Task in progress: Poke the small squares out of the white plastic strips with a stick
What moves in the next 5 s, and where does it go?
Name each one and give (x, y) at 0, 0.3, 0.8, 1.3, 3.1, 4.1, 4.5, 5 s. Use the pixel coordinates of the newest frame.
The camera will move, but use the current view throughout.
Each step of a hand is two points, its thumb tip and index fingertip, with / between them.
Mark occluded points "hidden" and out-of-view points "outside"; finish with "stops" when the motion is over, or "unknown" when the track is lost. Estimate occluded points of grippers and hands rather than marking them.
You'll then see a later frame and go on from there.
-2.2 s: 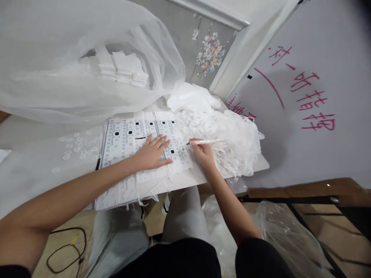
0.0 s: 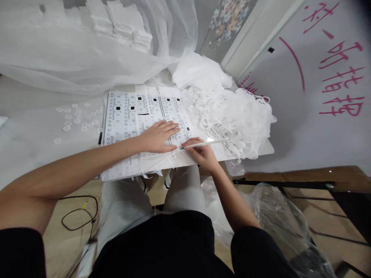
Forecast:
white stick tool: (202, 144) (202, 145) (199, 155) (199, 148) (209, 156) (204, 131) (192, 132) (192, 132)
left hand: (177, 147)/(180, 129) (177, 147)/(180, 129) (178, 149)/(182, 129) (179, 147)/(182, 131) (179, 147)/(180, 150) (176, 148)/(177, 149) (174, 142)/(173, 145) (176, 140)/(172, 145)
right hand: (186, 148)/(183, 147) (187, 148)/(182, 147) (186, 150)/(179, 147) (191, 143)/(185, 142) (198, 148)/(191, 145) (196, 123)/(194, 120) (230, 155)/(235, 149) unknown

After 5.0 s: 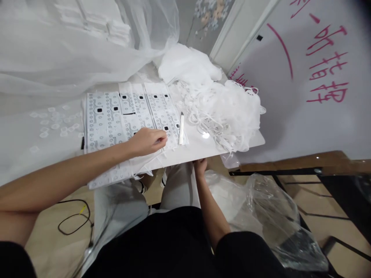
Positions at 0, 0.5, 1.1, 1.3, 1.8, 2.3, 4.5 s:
left hand: (165, 139)/(161, 144) (165, 138)/(165, 141) (152, 107)/(147, 113) (152, 109)/(148, 113) (159, 118)/(160, 118) (171, 142)/(174, 141) (160, 197)/(164, 188)

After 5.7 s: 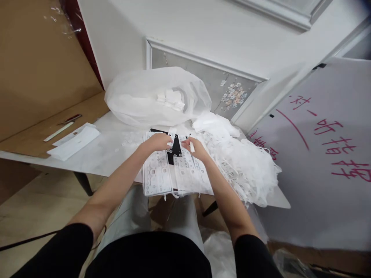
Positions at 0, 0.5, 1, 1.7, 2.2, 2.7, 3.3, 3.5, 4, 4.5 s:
white stick tool: (192, 146) (186, 144) (187, 141) (195, 140) (211, 139) (197, 140) (199, 141) (198, 142) (197, 142) (189, 141)
white plastic strip: hidden hidden (176, 135) (183, 138) (185, 131) (178, 139) (104, 130) (95, 147) (101, 144) (95, 151)
left hand: (169, 148)/(171, 145) (166, 144)/(163, 147) (171, 136)/(174, 135) (179, 143)/(180, 140) (173, 137)/(171, 130) (178, 139)/(177, 141) (100, 135)/(101, 134) (99, 153)/(101, 150) (112, 154)/(115, 146) (182, 154)/(182, 151)
right hand: (184, 144)/(189, 147) (180, 139)/(184, 144) (177, 143)/(184, 142) (192, 134)/(193, 134) (208, 132)/(208, 131) (187, 137)/(187, 136) (190, 140)/(192, 140) (190, 140)/(192, 141) (187, 138)/(194, 141) (176, 148)/(185, 143)

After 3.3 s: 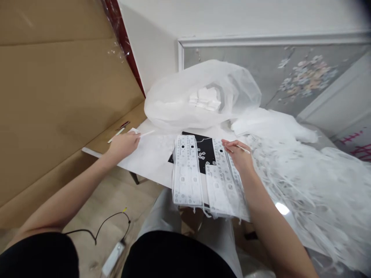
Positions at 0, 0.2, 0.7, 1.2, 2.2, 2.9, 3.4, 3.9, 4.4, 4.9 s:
white stick tool: (240, 148) (239, 149) (237, 149) (225, 147) (220, 149) (231, 148) (197, 149) (193, 154) (191, 161) (185, 171)
white plastic strip: (142, 134) (136, 149) (140, 146) (136, 153) stops
left hand: (139, 140)/(140, 138) (138, 155)/(141, 151) (148, 156)/(151, 148) (215, 163)/(216, 159) (184, 148)/(182, 146) (195, 142)/(201, 137) (176, 164)/(186, 141) (176, 165)/(185, 142) (176, 164)/(180, 138) (178, 164)/(180, 138)
right hand: (227, 146)/(230, 146) (226, 146)/(230, 147) (222, 144)/(232, 148) (208, 155)/(220, 150) (211, 145)/(212, 143) (215, 143)/(215, 141) (183, 153)/(184, 152) (181, 156)/(182, 156) (179, 161)/(177, 159) (180, 164)/(177, 162)

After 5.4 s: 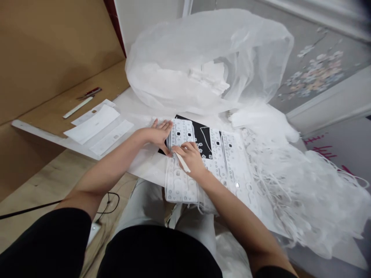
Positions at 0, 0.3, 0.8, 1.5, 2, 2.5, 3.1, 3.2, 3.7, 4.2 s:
white stick tool: (182, 161) (185, 157) (191, 144) (190, 151) (185, 166) (188, 159) (194, 149) (195, 145) (195, 148) (192, 153)
right hand: (178, 153)/(172, 151) (179, 151)/(174, 150) (178, 147)/(174, 148) (180, 150)/(173, 149) (178, 156)/(172, 154) (182, 149)/(177, 148) (183, 146)/(179, 145) (182, 147)/(178, 147) (180, 148)/(177, 147) (177, 151)/(174, 149)

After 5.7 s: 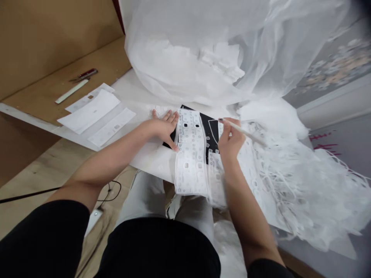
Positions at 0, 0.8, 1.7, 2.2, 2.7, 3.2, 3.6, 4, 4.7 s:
white stick tool: (242, 132) (218, 132) (205, 129) (204, 128) (215, 129) (213, 132) (210, 135) (197, 151) (254, 112)
white plastic strip: hidden (186, 133) (187, 127) (189, 95) hidden (174, 139) (172, 146) (169, 148) (169, 150)
white plastic strip with stringy edges: (196, 130) (196, 130) (196, 130) (196, 130) (196, 130) (196, 130) (196, 130) (196, 130) (229, 121)
left hand: (178, 150)/(182, 113) (187, 140)/(187, 136) (190, 124)/(187, 124) (195, 50)/(183, 50) unknown
right hand: (227, 123)/(220, 120) (204, 132)/(197, 134) (194, 142)/(189, 139) (194, 141)/(192, 143) (203, 134)/(197, 134) (199, 137)/(194, 137) (201, 138)/(194, 139) (195, 145)/(190, 144) (248, 115)/(239, 113)

